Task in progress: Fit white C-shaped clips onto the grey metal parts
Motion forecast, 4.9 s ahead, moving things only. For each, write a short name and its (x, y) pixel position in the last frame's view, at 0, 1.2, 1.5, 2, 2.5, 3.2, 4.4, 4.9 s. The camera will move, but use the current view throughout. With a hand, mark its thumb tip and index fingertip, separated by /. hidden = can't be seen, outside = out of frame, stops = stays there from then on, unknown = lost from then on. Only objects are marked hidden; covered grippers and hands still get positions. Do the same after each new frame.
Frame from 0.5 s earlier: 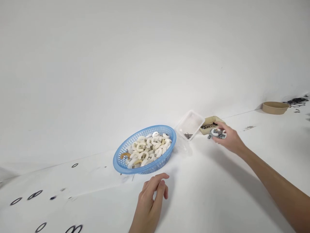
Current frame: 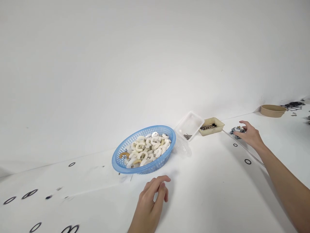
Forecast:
left hand: (162, 184)/(170, 183) (164, 191)/(171, 191) (159, 183)/(166, 184) (156, 183)/(161, 181) (154, 182)/(157, 175) (154, 181)/(155, 170) (152, 180)/(153, 173) (153, 179)/(155, 172)
right hand: (234, 131)/(239, 123) (198, 168)/(208, 173) (196, 171)/(206, 177) (197, 171)/(207, 176) stops

